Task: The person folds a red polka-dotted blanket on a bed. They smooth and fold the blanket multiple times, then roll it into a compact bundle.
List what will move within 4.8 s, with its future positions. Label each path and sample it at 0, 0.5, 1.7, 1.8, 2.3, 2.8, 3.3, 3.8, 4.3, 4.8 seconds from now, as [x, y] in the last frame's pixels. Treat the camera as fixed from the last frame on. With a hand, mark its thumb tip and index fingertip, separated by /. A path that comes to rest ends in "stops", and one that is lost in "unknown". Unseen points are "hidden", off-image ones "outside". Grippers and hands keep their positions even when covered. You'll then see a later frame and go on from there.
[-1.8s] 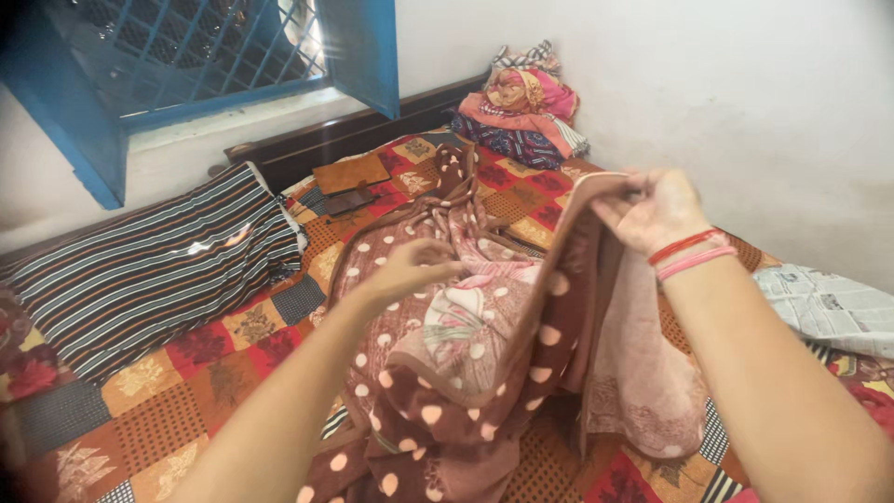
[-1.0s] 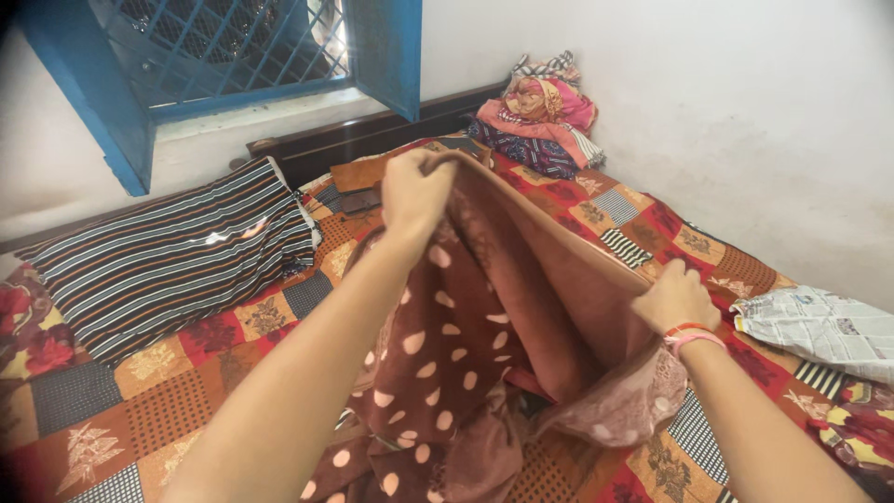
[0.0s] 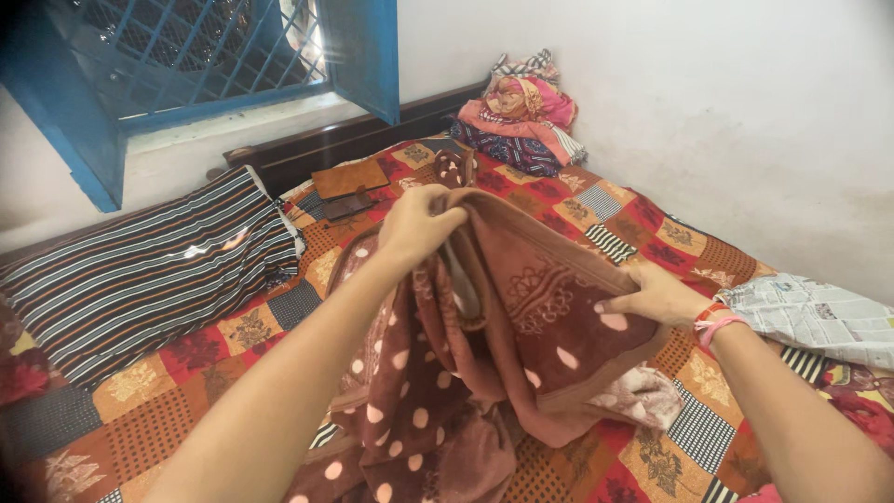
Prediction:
red-brown polka-dotted blanket: [475, 335] [472, 341] [483, 341] [482, 341] [514, 314] [487, 313] [487, 318] [486, 321] [487, 319] [465, 332]
left hand: [466, 216]/[456, 206] [421, 241]/[407, 216] [473, 267]/[472, 256] [501, 247]/[499, 232] [415, 321]/[413, 303] [494, 222]/[492, 197] [395, 273]/[377, 251] [378, 282]/[382, 271] [334, 288]/[323, 284] [291, 244]/[282, 236]
right hand: [598, 310]/[601, 301] [641, 254]/[627, 250] [529, 258]/[529, 197] [502, 265]/[500, 235] [664, 112]/[668, 82] [528, 215]/[516, 206] [570, 211]/[549, 203] [583, 197]/[570, 189] [585, 195]/[567, 186] [550, 290]/[516, 282]

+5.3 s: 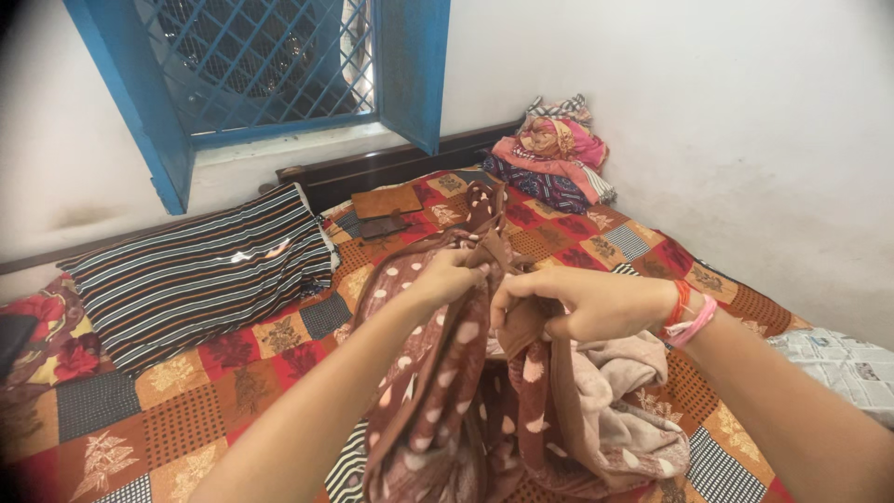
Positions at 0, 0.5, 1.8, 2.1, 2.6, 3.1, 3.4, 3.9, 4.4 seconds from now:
red-brown polka-dotted blanket: [496, 377] [505, 376] [495, 380] [497, 375] [495, 369] [474, 395] [458, 445] outside outside
left hand: [485, 270]/[486, 264] [513, 277]/[520, 284] [481, 285]/[485, 277] [462, 304]/[459, 268] [541, 291]/[543, 273] [553, 348]/[566, 349] [553, 429]/[563, 416] outside outside
right hand: [547, 339]/[498, 328] [553, 312]/[513, 305] [492, 339]/[488, 322] [492, 318]/[487, 299] [517, 339]/[529, 294] [544, 385]/[549, 351] [578, 438]/[573, 406] outside unknown

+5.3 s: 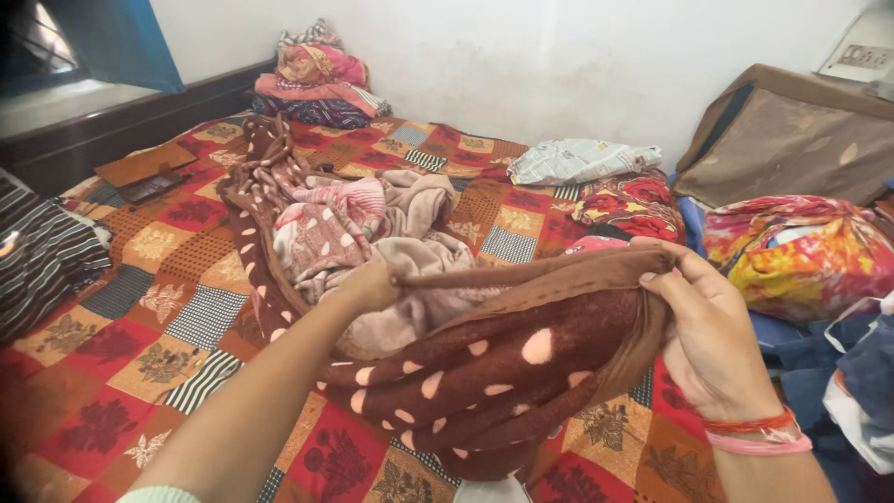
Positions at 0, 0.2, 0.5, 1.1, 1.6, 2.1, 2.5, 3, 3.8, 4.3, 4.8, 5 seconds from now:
red-brown polka-dotted blanket: [433, 342] [430, 342] [430, 345] [433, 325] [402, 356] [388, 343] [415, 343] [465, 319] [430, 350] [448, 328] [459, 335] [432, 353]
left hand: [407, 292]/[410, 283] [404, 328]/[412, 322] [410, 345]/[418, 343] [372, 307]/[380, 293] [487, 326]/[484, 316] [303, 349]/[352, 296] [305, 298]/[300, 269] [355, 225]/[348, 199] [423, 304]/[443, 264] [320, 267]/[317, 250] [412, 222]/[386, 233] [430, 247]/[408, 253]
right hand: [651, 277]/[636, 244] [636, 266]/[618, 237] [662, 262]/[647, 232] [685, 264]/[672, 248] [457, 357]/[467, 325] [467, 418]/[489, 396] [545, 350]/[550, 342] [608, 207]/[618, 198] [486, 294]/[484, 275] [530, 274]/[523, 257] [533, 229]/[533, 188] [479, 272]/[464, 213]

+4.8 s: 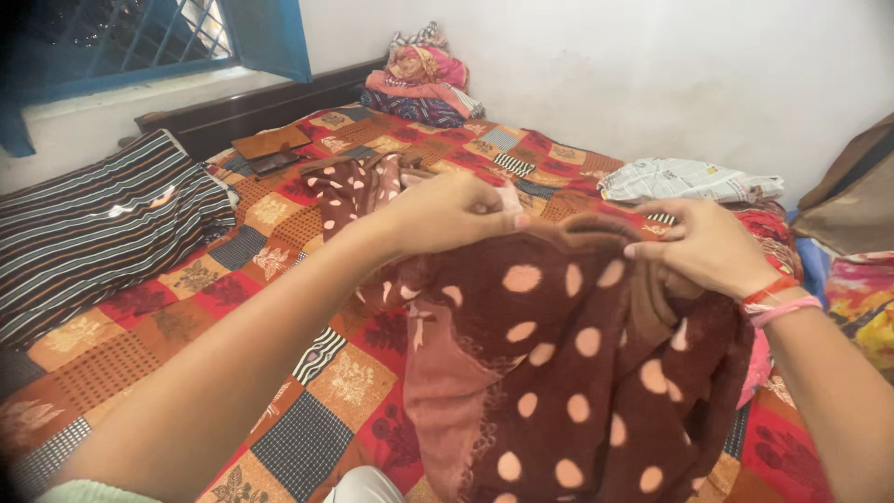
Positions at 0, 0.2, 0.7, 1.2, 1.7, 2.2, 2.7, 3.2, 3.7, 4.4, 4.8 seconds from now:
red-brown polka-dotted blanket: [545, 342] [517, 354] [515, 364] [514, 356] [514, 356] [524, 350] [507, 371] [515, 353] [519, 351] [516, 372] [516, 364]
left hand: [526, 225]/[492, 233] [531, 252]/[503, 255] [462, 328]/[492, 285] [418, 284]/[449, 252] [396, 290]/[411, 251] [526, 237]/[520, 209] [479, 328]/[500, 292] [392, 247]/[411, 213] [554, 213]/[546, 177] [486, 308]/[501, 263] [397, 310]/[432, 249]
right hand: [633, 250]/[636, 210] [579, 283]/[566, 225] [553, 337]/[551, 328] [549, 339]/[556, 330] [563, 334]/[564, 323] [589, 283]/[585, 210] [537, 322]/[537, 308] [572, 283]/[566, 265] [575, 273]/[564, 196] [551, 282]/[558, 281] [565, 280]/[563, 274]

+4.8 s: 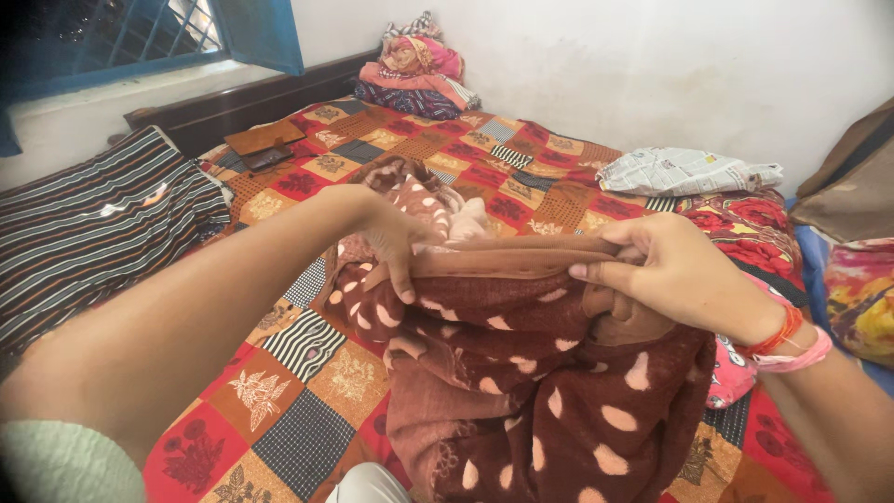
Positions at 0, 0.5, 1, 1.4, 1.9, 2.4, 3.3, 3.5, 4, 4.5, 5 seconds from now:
red-brown polka-dotted blanket: [524, 356] [540, 332] [538, 330] [526, 332] [517, 333] [520, 327] [509, 350] [511, 349] [514, 312] [511, 340] [514, 319]
left hand: [403, 302]/[439, 238] [408, 257]/[428, 217] [366, 246]/[394, 187] [373, 319]/[390, 270] [339, 284]/[350, 224] [320, 256]/[315, 234] [491, 270]/[483, 242] [457, 319]/[477, 267] [433, 215]/[421, 168] [419, 336]/[442, 302] [395, 216]/[401, 180]
right hand: [575, 271]/[573, 264] [646, 205]/[635, 194] [643, 218]/[635, 205] [630, 212]/[619, 195] [630, 204]/[626, 189] [633, 206]/[637, 191] [529, 273]/[552, 273] [555, 264]/[565, 260] [615, 207]/[612, 202] [633, 200]/[629, 195] [616, 208]/[615, 203]

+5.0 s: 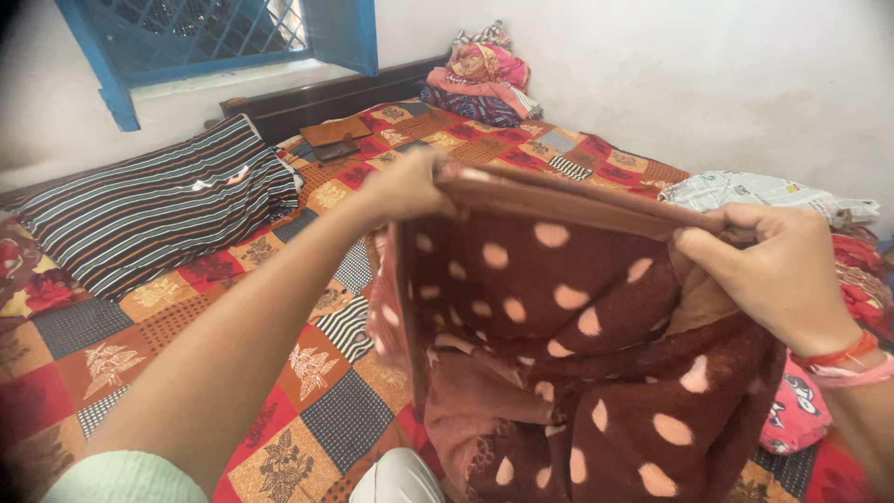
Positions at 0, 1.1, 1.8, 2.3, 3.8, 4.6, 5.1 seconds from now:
red-brown polka-dotted blanket: [573, 335] [557, 352] [575, 338] [573, 350] [574, 339] [565, 347] [563, 353]
left hand: [465, 220]/[472, 187] [465, 346]/[496, 310] [415, 234]/[393, 177] [385, 298]/[389, 292] [323, 296]/[314, 268] [344, 342]/[335, 324] [352, 278]/[358, 292]
right hand: [695, 235]/[693, 229] [665, 236]/[665, 226] [659, 224]/[661, 217] [675, 231]/[674, 224] [720, 227]/[736, 229] [688, 246]/[703, 241] [658, 264]/[669, 266]

